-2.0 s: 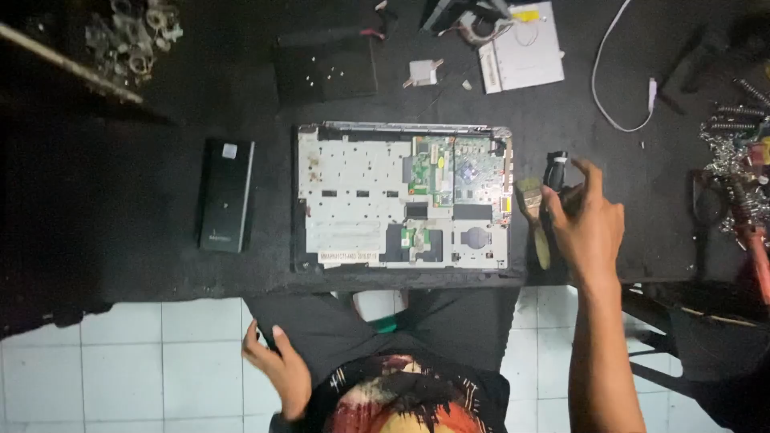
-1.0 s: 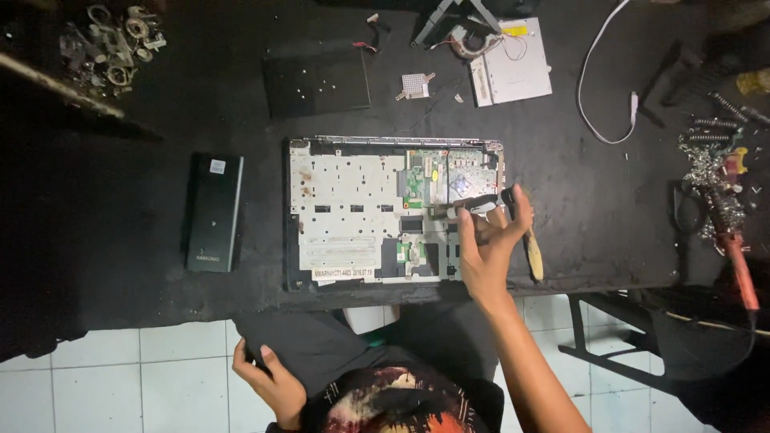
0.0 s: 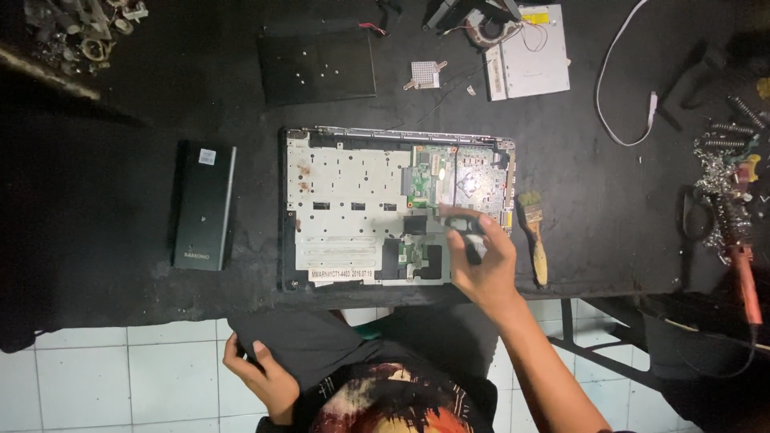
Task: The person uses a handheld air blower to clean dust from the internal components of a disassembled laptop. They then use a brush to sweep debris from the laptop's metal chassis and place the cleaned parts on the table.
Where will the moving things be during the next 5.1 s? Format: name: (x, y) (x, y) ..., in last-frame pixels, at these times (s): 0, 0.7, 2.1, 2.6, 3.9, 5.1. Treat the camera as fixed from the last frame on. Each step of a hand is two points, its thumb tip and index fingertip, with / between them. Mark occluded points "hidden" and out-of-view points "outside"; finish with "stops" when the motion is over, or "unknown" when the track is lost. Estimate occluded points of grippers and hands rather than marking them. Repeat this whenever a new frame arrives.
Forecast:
black and silver screwdriver: (462, 223) (463, 214) (469, 221) (489, 220) (528, 240) (522, 236)
left hand: (252, 344)/(236, 335) (252, 347)/(235, 339) (253, 351)/(236, 340) (253, 352)/(236, 341) (365, 180)/(370, 179) (337, 111)/(339, 107)
right hand: (452, 233)/(480, 214) (443, 226)/(486, 201) (451, 227)/(489, 209) (455, 226)/(522, 205) (499, 247)/(577, 222) (498, 245)/(562, 218)

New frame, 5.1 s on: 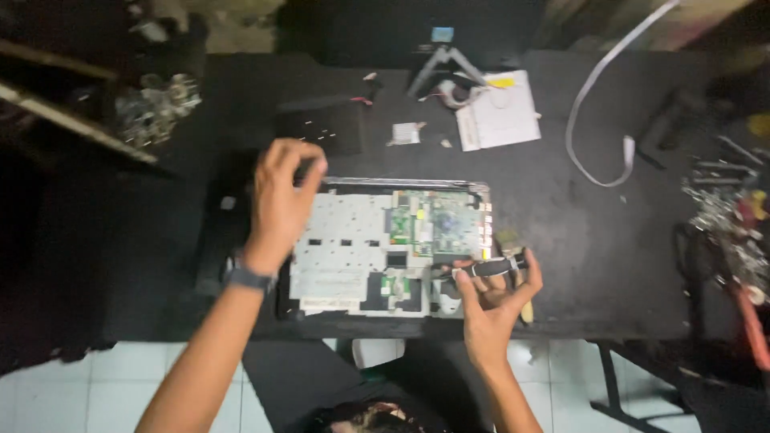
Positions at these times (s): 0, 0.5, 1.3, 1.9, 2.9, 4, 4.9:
black and silver screwdriver: (486, 268) (542, 188) (528, 177) (522, 179) (504, 182) (512, 177) (519, 173)
left hand: (319, 164)/(321, 161) (451, 264)/(448, 223) (449, 263)/(445, 224) stops
right hand: (464, 276)/(523, 252) (520, 194)/(584, 172) (511, 188)/(564, 160) (506, 191)/(555, 161) (483, 195)/(523, 158) (492, 200)/(531, 150) (494, 193)/(547, 147)

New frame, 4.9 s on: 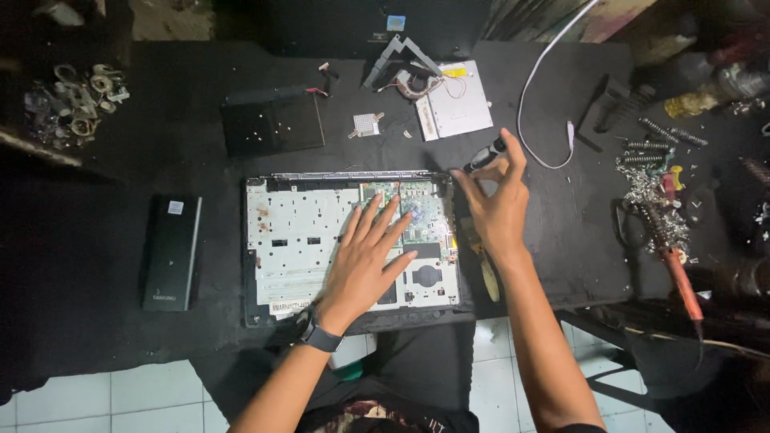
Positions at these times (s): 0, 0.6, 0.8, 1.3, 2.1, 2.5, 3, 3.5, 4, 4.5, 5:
black and silver screwdriver: (482, 158) (480, 157) (511, 161) (504, 216) (449, 243) (444, 242) (458, 211) (404, 157) (395, 165) (381, 172) (389, 164)
left hand: (419, 254)/(413, 217) (419, 254)/(413, 217) (418, 254)/(412, 217) (407, 246)/(421, 243) (236, 131)/(236, 132) (233, 126)/(238, 130) (327, 207)/(331, 183) (385, 246)/(368, 207) (382, 246)/(368, 211) stops
right hand: (459, 178)/(508, 130) (458, 178)/(505, 131) (482, 173)/(557, 138) (480, 235)/(553, 192) (425, 258)/(478, 222) (421, 258)/(472, 220) (426, 225)/(493, 195) (383, 170)/(431, 131) (381, 182)/(416, 147) (359, 186)/(388, 148) (361, 184)/(413, 137)

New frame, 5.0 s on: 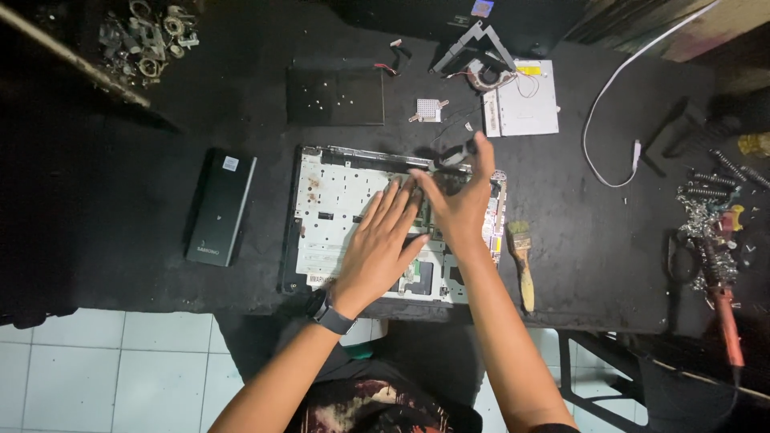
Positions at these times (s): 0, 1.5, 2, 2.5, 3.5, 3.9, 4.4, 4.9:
black and silver screwdriver: (454, 155) (461, 156) (463, 155) (487, 149) stops
left hand: (428, 238)/(418, 202) (431, 238)/(419, 201) (431, 238)/(419, 200) (433, 238)/(420, 196) (435, 165)/(436, 161) (350, 95)/(353, 91) (312, 76)/(313, 70) (312, 76)/(315, 71)
right hand: (418, 170)/(487, 132) (434, 170)/(493, 134) (436, 164)/(498, 132) (457, 159)/(529, 136) (460, 157)/(525, 134) stops

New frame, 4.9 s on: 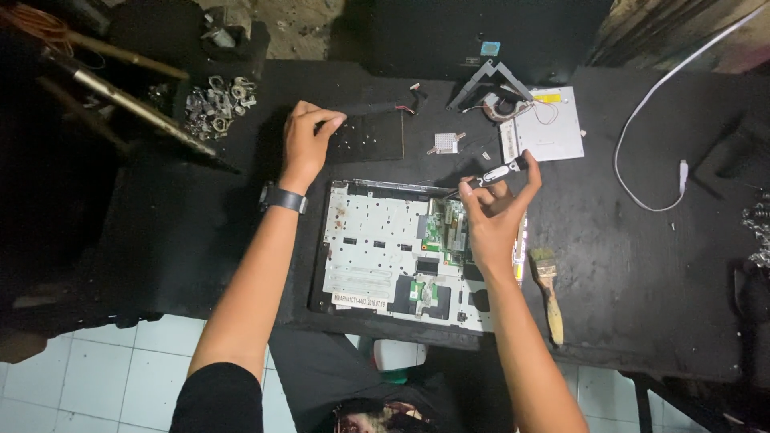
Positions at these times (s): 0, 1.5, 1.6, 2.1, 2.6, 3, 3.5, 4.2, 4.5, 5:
black and silver screwdriver: (493, 176) (551, 286) (556, 287) (579, 223) (589, 148) (587, 143) (611, 143) (602, 128) (630, 138) (591, 203)
green laptop motherboard with black backing: (460, 230) (470, 233) (471, 232) (477, 221) (506, 161) (507, 150) (509, 153) (503, 146) stops
left hand: (340, 121)/(342, 117) (439, 263)/(422, 224) (439, 265)/(421, 222) (438, 265)/(423, 226) (436, 264)/(433, 238) (434, 263)/(436, 240) (435, 264)/(437, 245) (435, 266)/(438, 249) (433, 268)/(440, 250) (382, 260)/(381, 231)
right hand: (468, 188)/(529, 158) (503, 298)/(521, 282) (501, 297)/(525, 279) (550, 248)/(545, 235) (570, 150)/(567, 167) (581, 138)/(563, 156) (561, 146)/(577, 158) (558, 132)/(571, 141) (588, 138)/(585, 140) (556, 210)/(645, 187)

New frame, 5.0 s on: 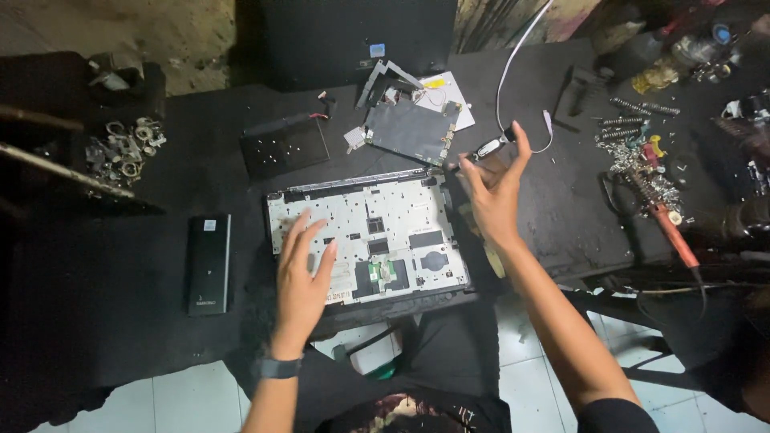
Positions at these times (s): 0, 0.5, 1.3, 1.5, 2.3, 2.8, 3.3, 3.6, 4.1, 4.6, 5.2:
black and silver screwdriver: (488, 148) (475, 146) (457, 154) stops
right hand: (466, 163)/(519, 123) (456, 157)/(500, 126) (446, 166)/(471, 134) (447, 166)/(477, 132) (435, 166)/(476, 130) (439, 164)/(478, 131) stops

